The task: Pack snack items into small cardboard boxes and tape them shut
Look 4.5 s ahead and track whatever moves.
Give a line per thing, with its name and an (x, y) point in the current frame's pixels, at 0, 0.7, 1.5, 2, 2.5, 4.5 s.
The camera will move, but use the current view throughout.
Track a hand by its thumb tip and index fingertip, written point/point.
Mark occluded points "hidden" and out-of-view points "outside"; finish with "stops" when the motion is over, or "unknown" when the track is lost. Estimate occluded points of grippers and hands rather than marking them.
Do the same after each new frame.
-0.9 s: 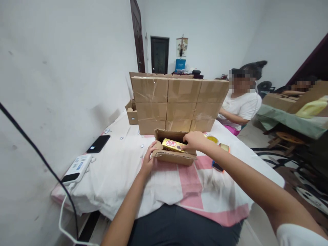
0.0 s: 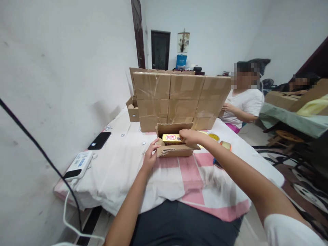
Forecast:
small cardboard box: (175, 144) (175, 143) (180, 142) (180, 146) (183, 144) (179, 141)
left hand: (158, 150)/(161, 147) (158, 149)/(162, 145) (165, 143)/(161, 134) (162, 141)/(159, 128) (182, 150)/(184, 139) (211, 174)/(209, 178)
right hand: (184, 141)/(182, 140) (181, 137)/(178, 133) (202, 135)/(194, 130) (196, 140)/(195, 130) (206, 137)/(200, 136) unknown

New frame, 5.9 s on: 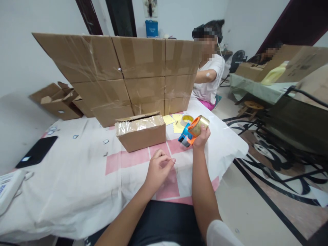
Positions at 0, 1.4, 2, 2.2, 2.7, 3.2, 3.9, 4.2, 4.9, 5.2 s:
left hand: (173, 159)/(173, 165) (172, 158)/(172, 166) (169, 157)/(168, 163) (169, 156)/(168, 163) (169, 156)/(168, 163) (169, 156)/(168, 163) (168, 155)/(167, 162) (168, 155)/(167, 161) (167, 153)/(167, 159) (165, 152)/(166, 158)
right hand: (202, 124)/(199, 121) (211, 126)/(203, 126) (211, 124)/(204, 127) (210, 124)/(204, 126) (213, 125)/(205, 125) (213, 126)/(206, 124) (214, 126)/(207, 124) stops

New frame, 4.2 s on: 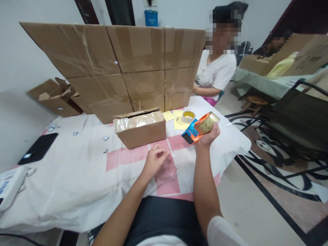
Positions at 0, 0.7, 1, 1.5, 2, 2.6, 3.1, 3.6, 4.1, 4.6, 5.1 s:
orange and blue tape dispenser: (200, 128) (199, 129) (198, 128) (199, 129) (201, 128) (203, 129) (195, 136) (223, 134) (189, 138) stops
strip of clear tape: hidden hidden hidden hidden (176, 151) (177, 148) (167, 153) (133, 150) (131, 153) (142, 150) (141, 142)
left hand: (168, 152)/(167, 158) (167, 150)/(167, 156) (166, 149)/(166, 155) (166, 150)/(166, 156) (167, 153)/(166, 160) (164, 151)/(163, 160) (165, 148)/(165, 156) (126, 148)/(128, 149) (128, 150)/(129, 154) (140, 152)/(142, 159) (140, 149)/(145, 152)
right hand: (216, 122)/(208, 121) (218, 123)/(209, 119) (218, 123)/(208, 118) (220, 124)/(210, 120) (217, 124)/(209, 124) (215, 128)/(211, 126) (221, 127)/(211, 120) (264, 129)/(244, 121) (193, 124)/(197, 124) (141, 145)/(143, 149) (132, 135)/(136, 140)

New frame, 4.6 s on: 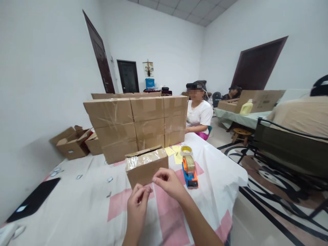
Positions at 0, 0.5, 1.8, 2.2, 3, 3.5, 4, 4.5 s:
small cardboard box: (147, 167) (147, 167) (151, 165) (148, 165) (156, 161) (207, 147) (198, 136) (198, 136)
strip of clear tape: (152, 185) (151, 177) (146, 156) hidden hidden hidden hidden hidden
left hand: (150, 187)/(151, 196) (150, 184)/(153, 188) (144, 170)/(150, 161) (145, 175)/(149, 164) (163, 172)/(171, 164) (142, 173)/(145, 171) (100, 162)/(100, 165) (80, 150)/(57, 155)
right hand: (151, 180)/(153, 184) (147, 170)/(149, 175) (144, 154)/(149, 146) (159, 159)/(163, 152) (180, 187)/(186, 154) (213, 151)/(226, 143) (193, 132)/(201, 125) (86, 156)/(81, 153)

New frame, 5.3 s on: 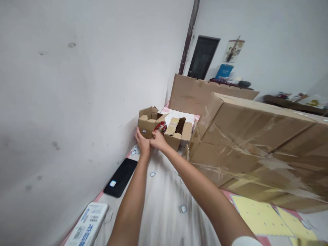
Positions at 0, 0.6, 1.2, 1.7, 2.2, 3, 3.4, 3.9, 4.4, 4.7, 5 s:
small cardboard box: (150, 123) (133, 126) (197, 210) (208, 230) outside outside outside outside outside outside outside
red snack bag: (160, 128) (174, 167) outside outside outside outside outside outside hidden hidden hidden
left hand: (151, 135)/(137, 128) (138, 178)/(104, 153) outside/(165, 222) outside/(178, 228) outside/(185, 237) outside/(188, 241) outside outside outside outside outside
right hand: (150, 142)/(148, 136) (139, 222)/(128, 190) outside outside unknown

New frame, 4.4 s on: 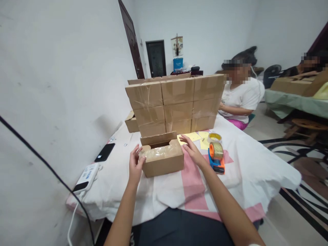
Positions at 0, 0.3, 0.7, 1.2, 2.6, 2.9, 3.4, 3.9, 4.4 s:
orange and blue tape dispenser: (216, 157) (216, 157) (211, 148) (212, 160) (209, 159) (210, 159) (209, 159) (207, 158) (199, 155)
left hand: (144, 157)/(141, 148) (152, 155)/(153, 145) (163, 164)/(160, 151) (160, 163)/(158, 151) (161, 163)/(157, 151) (161, 163)/(157, 151) (161, 163)/(158, 151) stops
right hand: (182, 145)/(179, 136) (179, 145)/(177, 136) (210, 143)/(208, 139) (214, 146)/(212, 148) (213, 147)/(211, 148) (213, 147)/(210, 148) (213, 147)/(210, 148) (211, 147)/(209, 147) (202, 149)/(203, 148)

